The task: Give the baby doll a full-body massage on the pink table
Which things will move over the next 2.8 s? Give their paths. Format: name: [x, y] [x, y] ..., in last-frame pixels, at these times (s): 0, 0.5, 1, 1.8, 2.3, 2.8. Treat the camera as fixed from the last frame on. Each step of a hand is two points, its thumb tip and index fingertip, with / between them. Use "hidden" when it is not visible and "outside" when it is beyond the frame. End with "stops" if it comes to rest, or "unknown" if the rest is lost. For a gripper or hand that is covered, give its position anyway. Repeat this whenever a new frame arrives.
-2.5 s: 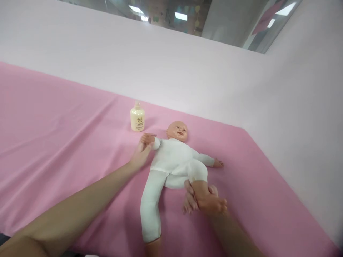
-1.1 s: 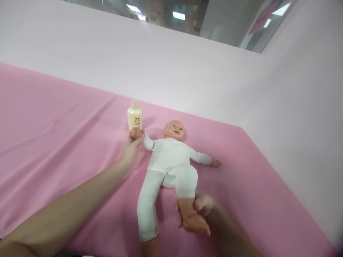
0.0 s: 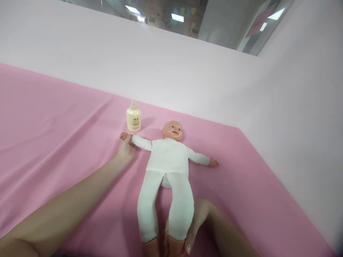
left hand: [131, 133]/[132, 135] [150, 142]/[150, 136] [161, 160]/[166, 152] [127, 133]/[135, 133] [139, 134]/[142, 130] [160, 161]/[166, 152]
right hand: [175, 228]/[157, 223] [200, 202]/[181, 202] [185, 173]/[176, 180] [198, 255]/[178, 250] [212, 183]/[198, 196] [197, 166]/[189, 179]

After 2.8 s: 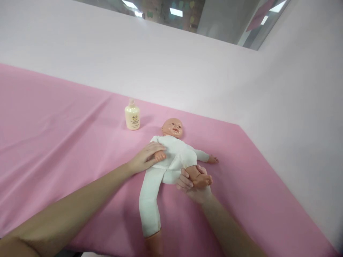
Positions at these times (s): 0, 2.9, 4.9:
left hand: [160, 158]/[166, 150] [143, 133]/[147, 134] [135, 130]/[139, 131]
right hand: [197, 163]/[190, 176] [205, 194]/[187, 204] unknown

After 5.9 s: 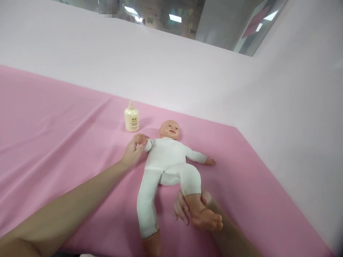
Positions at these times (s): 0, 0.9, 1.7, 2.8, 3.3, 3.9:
left hand: [145, 141]/[146, 139] [158, 161]/[165, 155] [145, 139]/[145, 134] [128, 130]/[132, 130] [157, 157]/[162, 150] [158, 161]/[167, 155]

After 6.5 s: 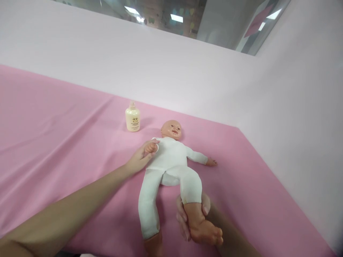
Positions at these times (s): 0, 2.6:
left hand: [155, 150]/[157, 143] [136, 132]/[139, 129]

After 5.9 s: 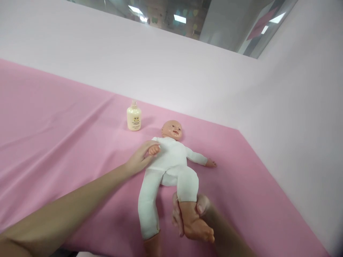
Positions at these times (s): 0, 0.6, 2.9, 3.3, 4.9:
left hand: [155, 152]/[159, 145] [161, 165]/[169, 161] [127, 130]/[134, 130] [159, 156]/[163, 150] [125, 130]/[134, 132]
right hand: [195, 203]/[176, 208] [185, 173]/[173, 181] [190, 203]/[174, 203] [188, 174]/[176, 184] [184, 223]/[167, 223]

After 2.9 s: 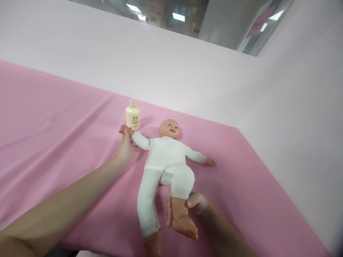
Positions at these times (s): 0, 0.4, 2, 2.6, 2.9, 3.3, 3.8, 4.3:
left hand: [125, 129]/[133, 129] [158, 155]/[162, 149] [124, 130]/[133, 131] [123, 130]/[132, 131] [123, 131]/[132, 131] [134, 131]/[137, 128] [159, 162]/[168, 156] [159, 162]/[167, 157]
right hand: [188, 201]/[173, 202] [187, 173]/[175, 183] [182, 221]/[166, 222] [179, 227]/[163, 225] [193, 242]/[166, 229] [198, 214]/[175, 209] [187, 169]/[175, 175] [187, 169]/[174, 175]

